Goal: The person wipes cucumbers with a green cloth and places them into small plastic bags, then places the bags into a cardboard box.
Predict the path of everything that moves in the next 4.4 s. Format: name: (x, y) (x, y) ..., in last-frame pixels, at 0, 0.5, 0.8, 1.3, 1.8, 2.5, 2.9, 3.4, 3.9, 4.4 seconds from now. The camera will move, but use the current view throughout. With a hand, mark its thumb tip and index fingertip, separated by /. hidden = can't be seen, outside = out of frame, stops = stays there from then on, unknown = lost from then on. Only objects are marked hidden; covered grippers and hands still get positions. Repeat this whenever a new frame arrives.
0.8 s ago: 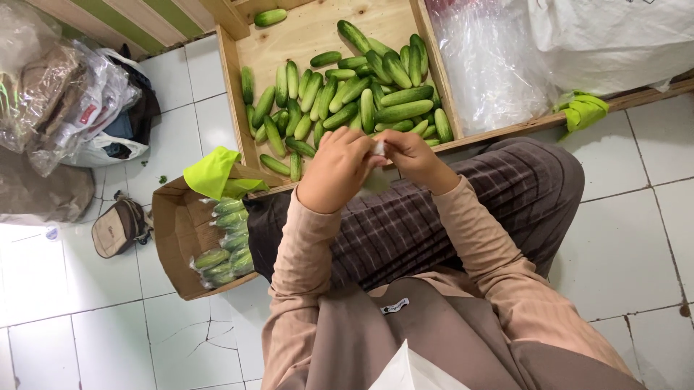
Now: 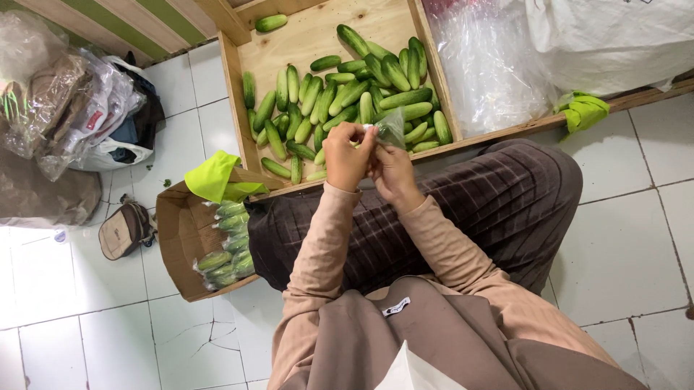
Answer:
cucumber in small clear plastic bag: (388, 130) (375, 147) (376, 144) (361, 154) (362, 161) (362, 161) (362, 168) (365, 181) (365, 186) (359, 196)
left hand: (375, 129)/(366, 137) (372, 136)/(368, 139) (366, 145)/(361, 147) (353, 158)/(350, 160) (360, 164)/(357, 165) (363, 169)/(361, 166) (367, 172)/(363, 171) (368, 176)/(364, 174) (363, 177)/(363, 172) (354, 171)/(352, 166)
right hand: (366, 142)/(372, 151) (368, 153)/(377, 142) (365, 155)/(369, 149) (355, 168)/(356, 166) (363, 168)/(365, 166) (365, 168)/(363, 170) (365, 169)/(368, 168) (364, 173)/(355, 162) (362, 172)/(365, 173) (354, 176)/(355, 175)

